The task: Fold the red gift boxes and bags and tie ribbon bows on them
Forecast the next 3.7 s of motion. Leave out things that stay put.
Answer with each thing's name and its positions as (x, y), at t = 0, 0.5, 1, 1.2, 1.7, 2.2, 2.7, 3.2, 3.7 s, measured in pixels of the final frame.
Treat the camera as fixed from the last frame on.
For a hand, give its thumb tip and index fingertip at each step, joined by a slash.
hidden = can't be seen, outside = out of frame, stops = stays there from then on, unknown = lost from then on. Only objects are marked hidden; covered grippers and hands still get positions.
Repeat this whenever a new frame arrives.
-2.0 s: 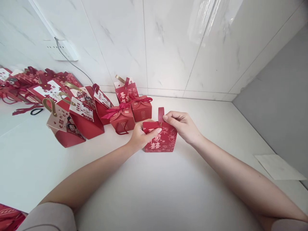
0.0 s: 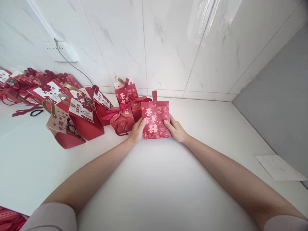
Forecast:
red triangular gift box with loop handle: (156, 120) (156, 119) (156, 119) (156, 119) (156, 119) (161, 115) (159, 119) stops
left hand: (146, 119)/(150, 117) (146, 119)/(150, 116) (147, 119)/(150, 116) (146, 119)/(151, 116) (146, 119)/(151, 117) (160, 134)/(151, 113) (154, 131)/(157, 116) (153, 127)/(156, 115) (153, 126)/(156, 115)
right hand: (164, 121)/(162, 118) (164, 121)/(162, 118) (164, 121)/(161, 119) (164, 121)/(161, 119) (164, 121)/(161, 119) (171, 118)/(167, 111) (167, 126)/(159, 111) stops

